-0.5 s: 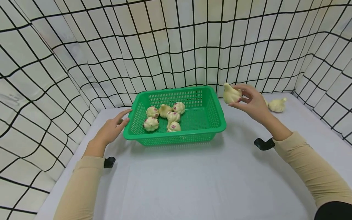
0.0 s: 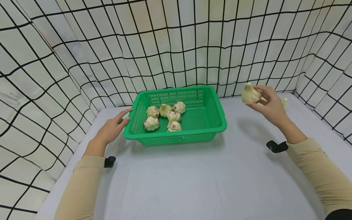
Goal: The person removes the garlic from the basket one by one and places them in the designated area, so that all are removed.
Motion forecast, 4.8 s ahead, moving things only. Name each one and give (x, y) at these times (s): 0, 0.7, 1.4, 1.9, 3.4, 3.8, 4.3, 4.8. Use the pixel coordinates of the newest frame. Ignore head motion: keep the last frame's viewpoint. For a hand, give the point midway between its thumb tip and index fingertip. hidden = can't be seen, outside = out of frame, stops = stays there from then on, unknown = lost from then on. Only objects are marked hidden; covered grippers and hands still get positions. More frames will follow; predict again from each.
white garlic bulb: (251, 95) (276, 94) (293, 95) (306, 99) (297, 106) stops
right hand: (242, 97) (266, 94) (284, 95) (294, 98) (290, 105) (292, 107) (291, 109) (293, 109)

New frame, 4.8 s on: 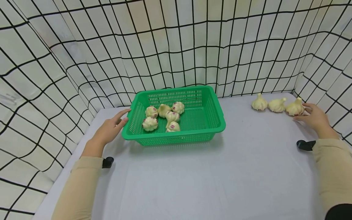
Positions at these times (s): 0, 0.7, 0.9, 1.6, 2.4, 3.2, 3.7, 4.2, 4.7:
right hand: (291, 109) (298, 103) (299, 100) (263, 87) (225, 80) (194, 78) (178, 85) (171, 97) (167, 105)

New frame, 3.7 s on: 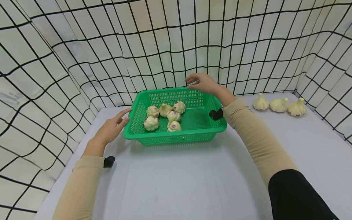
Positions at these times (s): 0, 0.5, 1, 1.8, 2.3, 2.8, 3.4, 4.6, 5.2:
white garlic bulb: (179, 108) (179, 108) (179, 108) (182, 108) (185, 108) (182, 103) (183, 97) (201, 93) (216, 94)
right hand: (180, 85) (173, 97) (168, 105) (174, 108) (176, 107) (175, 103) (175, 99) (196, 93) (211, 95)

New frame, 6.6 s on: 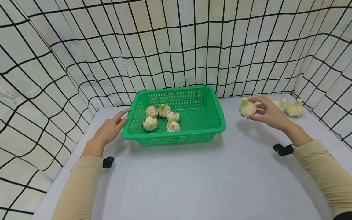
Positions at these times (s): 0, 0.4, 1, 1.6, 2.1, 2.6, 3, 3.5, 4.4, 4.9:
white garlic bulb: (247, 108) (256, 109) (263, 114) (264, 116) (266, 116) stops
right hand: (240, 109) (248, 110) (255, 113) (256, 116) (258, 115) (260, 115) (262, 115) (267, 111) (247, 100) (224, 95)

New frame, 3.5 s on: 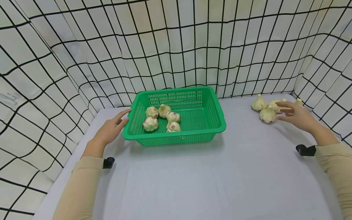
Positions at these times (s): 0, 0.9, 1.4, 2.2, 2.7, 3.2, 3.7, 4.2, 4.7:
right hand: (267, 111) (247, 100) (224, 95) (198, 87) (182, 88) (171, 103) (166, 112) (164, 116) (165, 117)

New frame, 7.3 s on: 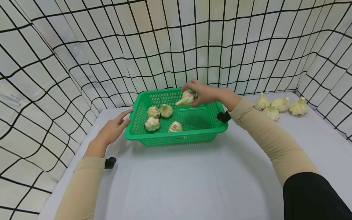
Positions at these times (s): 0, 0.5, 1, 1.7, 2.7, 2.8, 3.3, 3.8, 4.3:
white garlic bulb: (188, 98) (193, 96) (203, 96) (221, 101) (245, 104) (247, 105) (263, 106) (277, 107) (288, 110)
right hand: (181, 99) (186, 97) (197, 96) (215, 102) (238, 106) (241, 106) (255, 108) (270, 109) (280, 111)

